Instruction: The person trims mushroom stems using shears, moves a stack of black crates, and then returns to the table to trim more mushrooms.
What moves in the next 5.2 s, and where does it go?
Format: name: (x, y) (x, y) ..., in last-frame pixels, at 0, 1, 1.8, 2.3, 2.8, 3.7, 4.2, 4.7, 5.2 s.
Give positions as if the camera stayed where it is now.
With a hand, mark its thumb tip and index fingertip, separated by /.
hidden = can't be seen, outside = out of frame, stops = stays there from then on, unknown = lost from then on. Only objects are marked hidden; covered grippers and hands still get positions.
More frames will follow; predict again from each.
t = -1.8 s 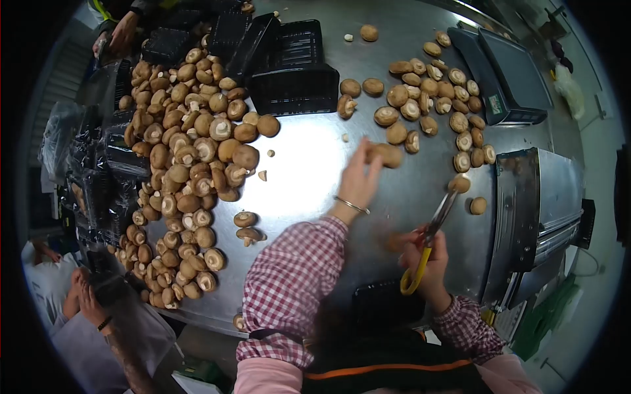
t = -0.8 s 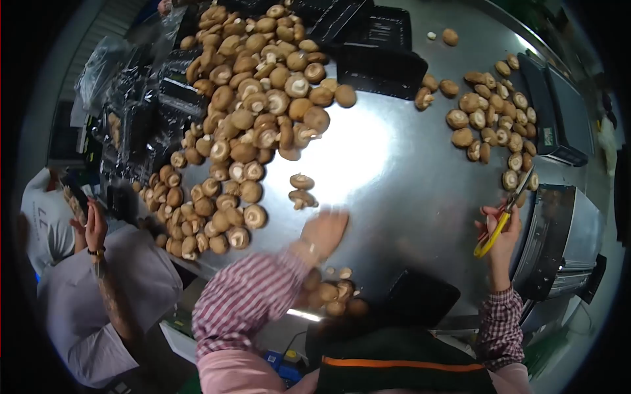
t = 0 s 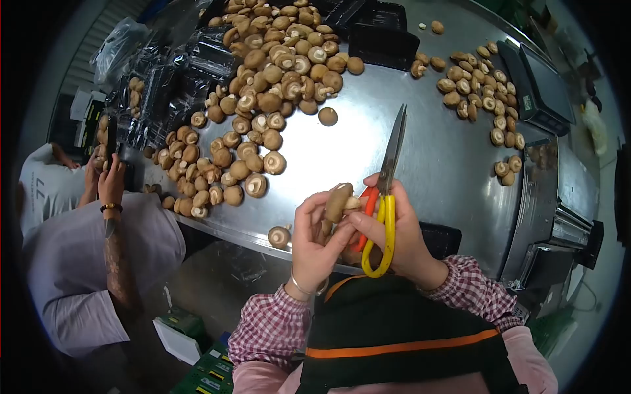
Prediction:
shears with yellow and orange handles: (385, 195) (399, 198) (425, 215) (426, 218) (426, 218) (400, 218) (405, 212) (382, 240) (363, 243)
brown mushroom: (338, 202) (346, 208) (358, 26) (362, 26) (362, 24) hidden hidden hidden hidden
round brown mushroom: (327, 116) (327, 116) (327, 116) (327, 116) (327, 116) (327, 116) (315, 218) (328, 172) (328, 172)
brown mushroom with white stem: (255, 185) (255, 185) (255, 185) (255, 185) (255, 185) (255, 185) (255, 185) (259, 181) (315, 222)
left hand: (353, 226)/(330, 196) (348, 231)/(339, 222) (369, 31)/(360, 17) (371, 31)/(362, 19) (373, 27)/(362, 14) (327, 138)/(318, 119) (309, 226)/(313, 203) (257, 190)/(251, 166) (310, 234)/(310, 212)
right hand: (360, 215)/(363, 183) (374, 224)/(378, 188) (415, 228)/(422, 204) (416, 229)/(422, 206) (416, 227)/(421, 206) (389, 228)/(395, 202) (397, 223)/(399, 196) (367, 263)/(368, 225) (357, 264)/(355, 220)

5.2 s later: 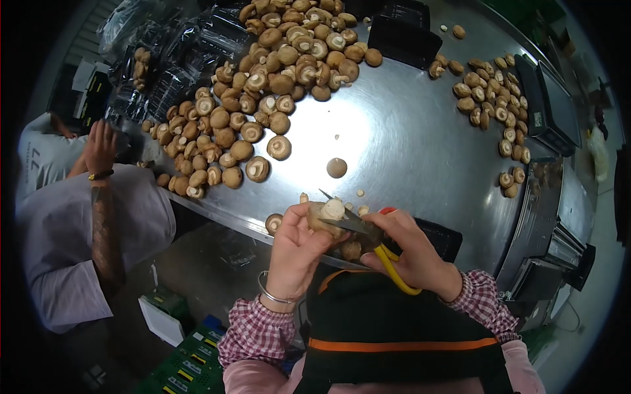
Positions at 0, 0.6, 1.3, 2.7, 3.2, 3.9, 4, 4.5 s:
shears with yellow and orange handles: (373, 241) (445, 213) (392, 226) (445, 227) (411, 228) (395, 225) (383, 220) (374, 232)
brown mushroom with white stem: (325, 216) (444, 149) (444, 149) hidden hidden hidden hidden hidden
brown mushroom: (257, 168) (257, 168) (258, 173) (492, 143) stops
brown mushroom with white stem: (279, 148) (279, 148) (279, 148) (274, 143) (321, 206) hidden hidden hidden
tan mushroom with white stem: (280, 123) (280, 123) (280, 123) (280, 123) (280, 123) (291, 151) (302, 164) (326, 198)
left hand: (320, 228)/(320, 204) (371, 170)/(364, 142) (230, 171)/(270, 168) (308, 149)/(288, 127) (299, 200)/(296, 177) (263, 150)/(293, 138) (272, 165)/(306, 152) (334, 225)/(308, 176)
right hand: (364, 263)/(367, 217) (434, 215)/(431, 201) (378, 237)/(373, 219) (426, 226)/(432, 208) (392, 232)/(399, 206) (378, 239)/(384, 203) (369, 243)/(377, 198) (362, 251)/(373, 209)

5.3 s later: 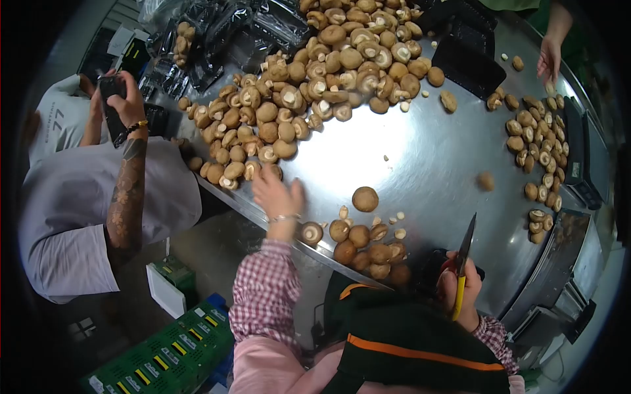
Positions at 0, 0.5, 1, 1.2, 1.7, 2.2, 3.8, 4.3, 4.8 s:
shears with yellow and orange handles: (459, 268) (440, 279) (447, 279) (447, 280) (450, 272) (455, 262) (442, 225) (440, 224) hidden
large round tan mushroom: (272, 174) (291, 192) (360, 199) (367, 201) (311, 211) hidden hidden hidden hidden
left hand: (296, 181)/(268, 164) (248, 202)/(311, 170) (380, 228)/(320, 153) (375, 223)/(318, 157) (319, 227)/(307, 203) (400, 194)/(403, 173) (318, 240)/(311, 203) (328, 251)/(308, 219) (349, 315)/(348, 314)
right hand: (441, 274)/(448, 255) (422, 284)/(429, 261) (427, 287)/(437, 265) (426, 286)/(437, 264) (431, 278)/(438, 256) (437, 270)/(447, 249) (453, 235)/(448, 212) (444, 230)/(439, 213) (369, 361)/(371, 353)

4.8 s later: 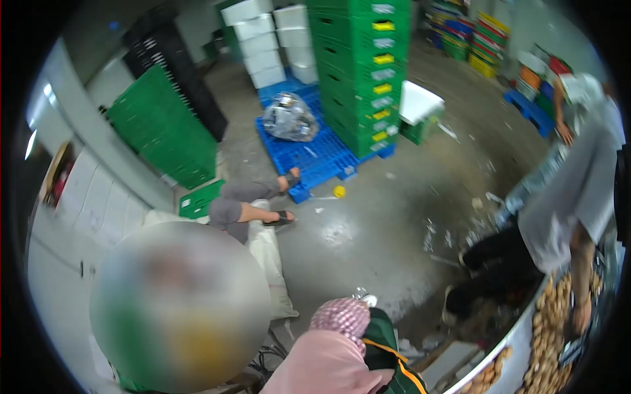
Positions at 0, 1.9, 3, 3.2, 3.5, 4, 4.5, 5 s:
left hand: (368, 313)/(367, 310) (364, 166)/(364, 167) (282, 168)/(282, 170) (267, 155)/(267, 160) (248, 122)/(247, 130) (205, 119)/(206, 122) (183, 71)/(181, 70) (173, 52)/(170, 50)
right hand: (407, 370)/(406, 370) (393, 119)/(398, 125) (294, 105)/(293, 107) (272, 99)/(271, 101) (234, 75)/(233, 78) (197, 47)/(196, 46) (153, 28)/(156, 21) (151, 23)/(155, 15)

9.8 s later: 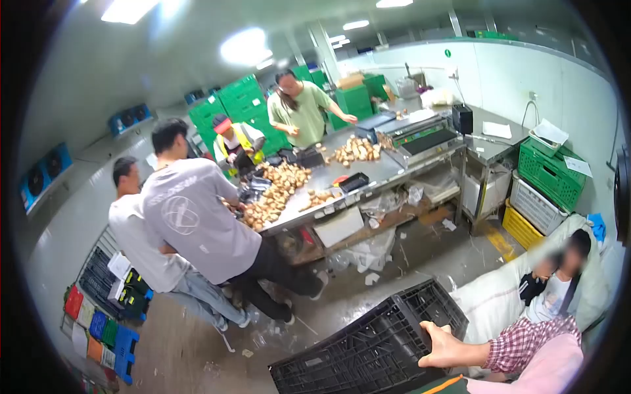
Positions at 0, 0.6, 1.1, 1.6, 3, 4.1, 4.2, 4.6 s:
black plastic crate: (370, 347) (346, 280) (344, 314) (346, 329) (312, 229) stops
handful of brown mushrooms: (317, 198) (317, 198) (317, 198) hidden (313, 192) (309, 215) stops
pair of brown mushrooms: hidden (333, 197) (333, 197) (333, 197) (333, 197) (337, 193) (339, 195) (324, 208)
round brown mushroom: hidden (306, 192) (306, 192) (306, 192) (306, 192) (306, 192) (306, 192) (309, 178)
left hand: outside/(328, 391) (353, 305)/(346, 307) (360, 310)/(353, 314) (369, 337)/(369, 339) (316, 195)/(306, 189) (339, 191)/(329, 192) (340, 195)/(333, 193) (327, 200)/(317, 205)
right hand: (416, 358)/(423, 320) (394, 248)/(389, 241) (423, 228)/(421, 229) (421, 245)/(420, 248) (318, 193)/(309, 186) (324, 194)/(317, 194) (315, 186)/(310, 185) (308, 180)/(310, 182)

